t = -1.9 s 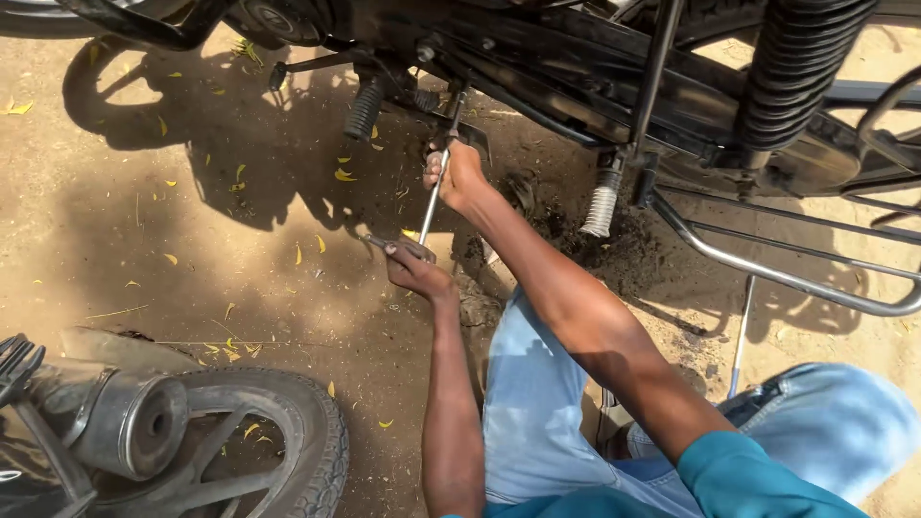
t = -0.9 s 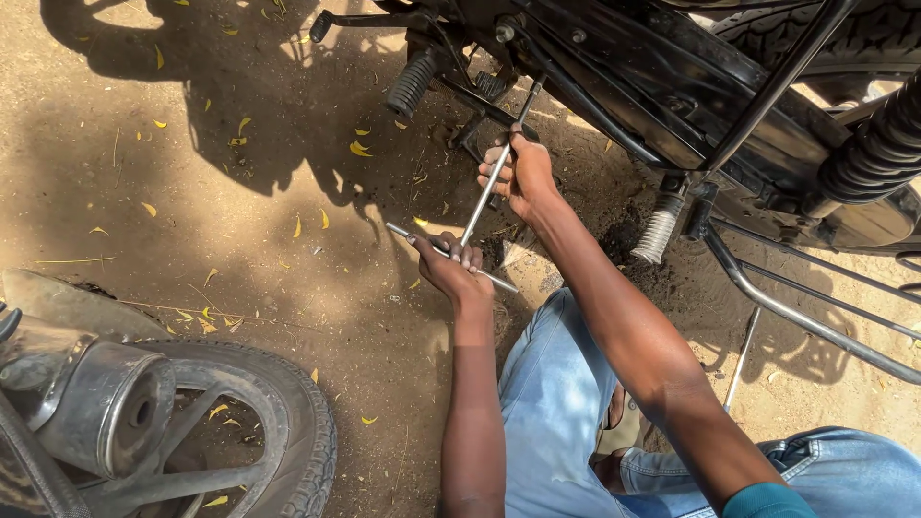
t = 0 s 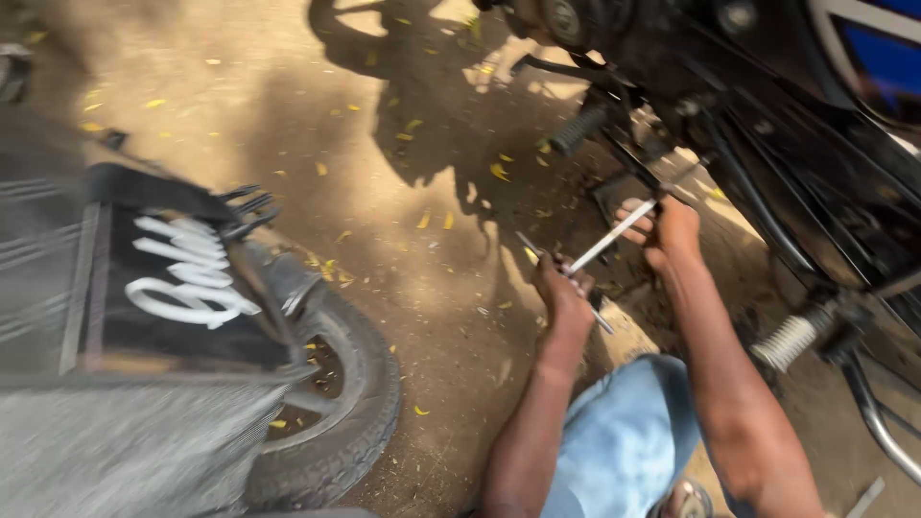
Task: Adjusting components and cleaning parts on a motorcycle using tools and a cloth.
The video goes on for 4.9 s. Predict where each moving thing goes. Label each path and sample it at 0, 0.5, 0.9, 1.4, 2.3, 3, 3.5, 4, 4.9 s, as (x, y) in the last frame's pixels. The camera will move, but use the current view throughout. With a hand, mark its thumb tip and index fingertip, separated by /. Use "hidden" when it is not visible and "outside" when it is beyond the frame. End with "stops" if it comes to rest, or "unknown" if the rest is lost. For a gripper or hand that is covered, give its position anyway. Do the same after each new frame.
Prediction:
silver T-handle socket wrench: (633, 219) (620, 226) (629, 230) (625, 227) (616, 209) (614, 252) (606, 249) (605, 252) (621, 267)
left hand: (541, 252)/(556, 261) (534, 253)/(552, 258) (528, 256)/(545, 262) (521, 253)/(536, 259) (510, 265)/(533, 274) (529, 290)/(543, 299) (521, 292)/(539, 300) (527, 286)/(541, 294) (534, 309)/(550, 322)
right hand: (661, 190)/(637, 201) (662, 187)/(652, 198) (668, 189)/(662, 201) (665, 189)/(654, 203) (669, 193)/(625, 211) (636, 215)/(624, 224) (637, 207)/(622, 218) (643, 207)/(622, 219) (646, 228)/(630, 242)

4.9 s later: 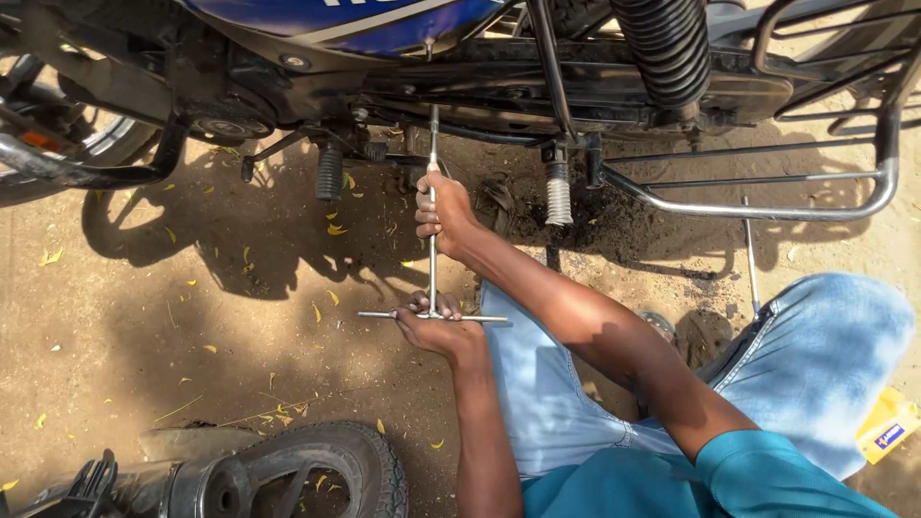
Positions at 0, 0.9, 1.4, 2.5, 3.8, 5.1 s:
silver T-handle socket wrench: (433, 219) (535, 220) (533, 218) (529, 211) (769, 366) (727, 228)
left hand: (396, 308)/(415, 307) (495, 306)/(516, 306) (495, 303)/(517, 304) (487, 300)/(506, 305) (720, 284)/(729, 299) (730, 180)/(744, 177)
right hand: (429, 171)/(426, 192) (529, 180)/(526, 190) (532, 176)/(525, 191) (529, 187)/(532, 199) (801, 424)/(797, 411) (718, 288)/(722, 271)

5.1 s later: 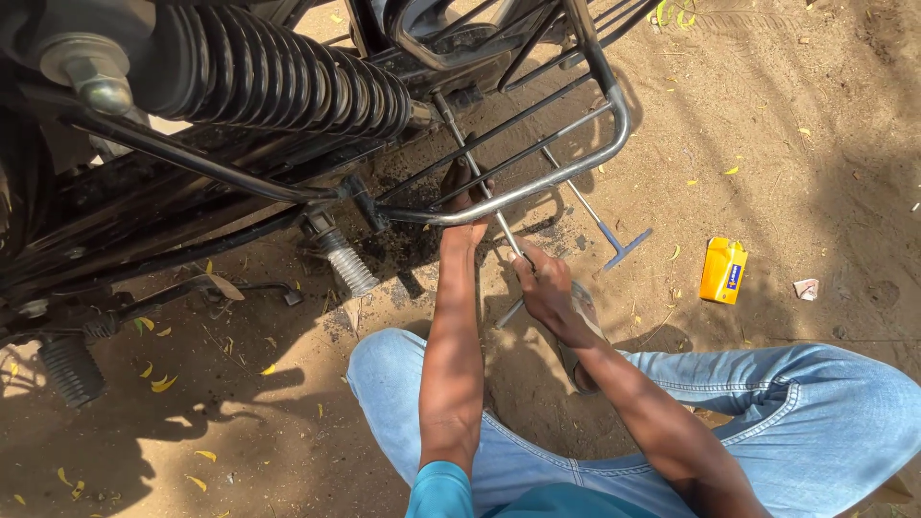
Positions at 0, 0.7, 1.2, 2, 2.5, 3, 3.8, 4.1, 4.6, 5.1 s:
silver T-handle socket wrench: (491, 201) (485, 199) (484, 200) (467, 227) (466, 227) (466, 226) (468, 236) (470, 241) (470, 242) (467, 219)
left hand: (464, 161)/(475, 148) (463, 161)/(470, 135) (462, 162)/(472, 148) (441, 180)/(448, 191) (439, 174)/(447, 176) (438, 173)/(446, 176) (429, 160)/(442, 158) (423, 163)/(430, 153) (426, 160)/(429, 158) (440, 165)/(427, 164)
right hand: (518, 258)/(512, 239) (505, 254)/(493, 254) (503, 255)/(493, 248) (486, 272)/(484, 263) (484, 271)/(484, 258) (482, 268)/(482, 256) (474, 264)/(469, 260) (480, 265)/(481, 281) (483, 267)/(480, 277) (488, 250)/(492, 267)

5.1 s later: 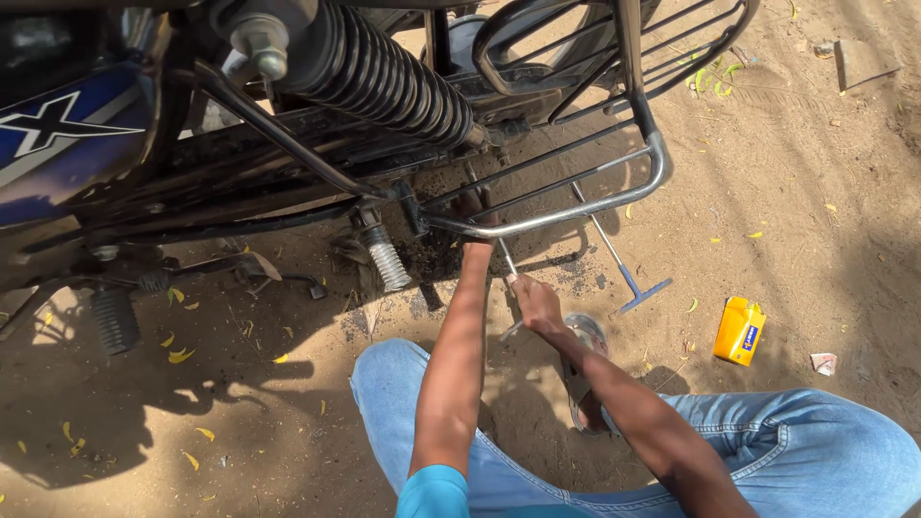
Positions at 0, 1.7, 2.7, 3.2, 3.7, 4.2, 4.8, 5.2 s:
silver T-handle socket wrench: (502, 245) hidden (487, 207) (466, 197) (459, 200) (469, 186) hidden hidden
blue-handled T socket wrench: (609, 245) (609, 245) (609, 245) (612, 233) (634, 221) outside hidden hidden
left hand: (486, 190)/(473, 187) (661, 294)/(661, 268) (471, 221)/(468, 206) (455, 211)/(456, 212) (458, 206)/(454, 204) (458, 215)/(457, 208) unknown
right hand: (517, 277)/(518, 295) (547, 266)/(558, 263) (626, 262)/(626, 260) (616, 283)/(617, 278) (622, 270)/(630, 272) (772, 170)/(759, 174) outside unknown

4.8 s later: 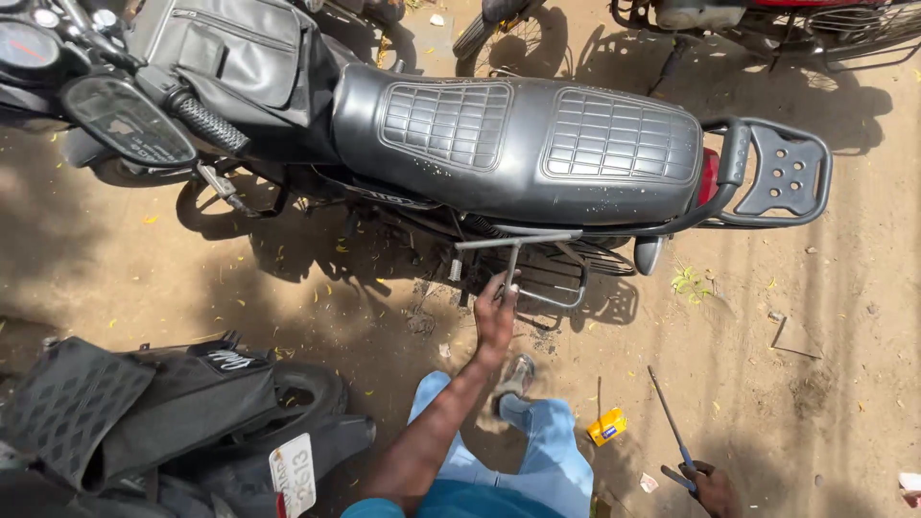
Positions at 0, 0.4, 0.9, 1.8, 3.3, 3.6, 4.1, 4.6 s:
silver T-handle socket wrench: (512, 265) (454, 291) (432, 254) (440, 267) (395, 330) (457, 260) (513, 213) (515, 223)
blue-handled T socket wrench: (673, 429) (659, 392) (502, 349) (557, 297) outside outside (661, 411) (600, 362)
left hand: (517, 289)/(515, 269) (432, 263)/(432, 257) (401, 237)/(428, 228) (424, 263)/(428, 254) (372, 288)/(378, 286) (465, 238)/(467, 226) (521, 207)/(524, 190) (523, 217)/(526, 203)
right hand: (687, 454)/(680, 458) (612, 386)/(610, 366) (513, 347)/(525, 313) (535, 329)/(523, 318) outside (694, 482)/(688, 464) (593, 391)/(602, 376) (558, 369)/(563, 351)

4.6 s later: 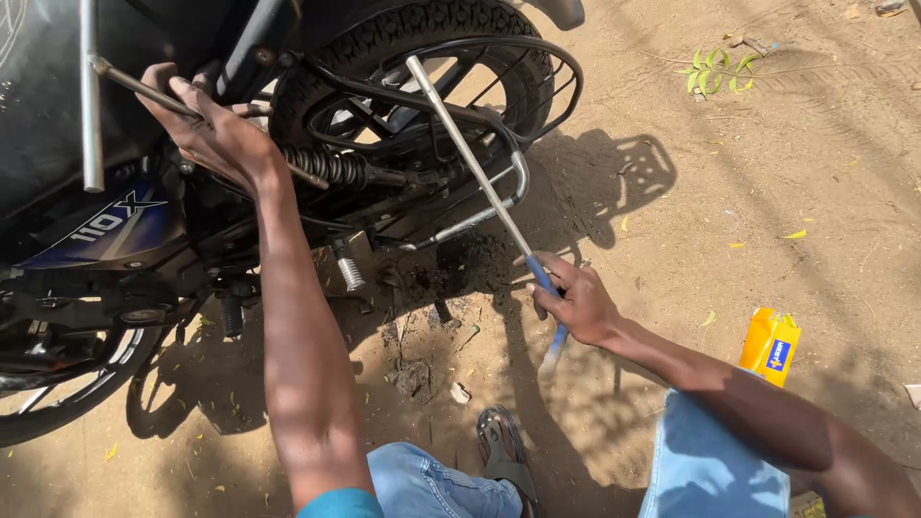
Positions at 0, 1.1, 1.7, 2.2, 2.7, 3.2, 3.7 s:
silver T-handle socket wrench: (194, 115) (227, 125) (214, 145) (206, 125) (226, 140) (185, 174) (187, 383)
blue-handled T socket wrench: (497, 204) (487, 217) (491, 210) (490, 213) (500, 221) (687, 133) hidden
left hand: (174, 89)/(169, 69) (178, 82)/(142, 71) (165, 98)/(151, 84) (169, 87)/(150, 63) (161, 104)/(145, 87) (142, 145)/(140, 131) (171, 311)/(179, 276)
right hand: (530, 292)/(521, 261) (534, 304)/(523, 271) (540, 300)/(528, 268) (533, 299)/(526, 269) (538, 298)/(537, 267) (636, 252)/(647, 221) outside

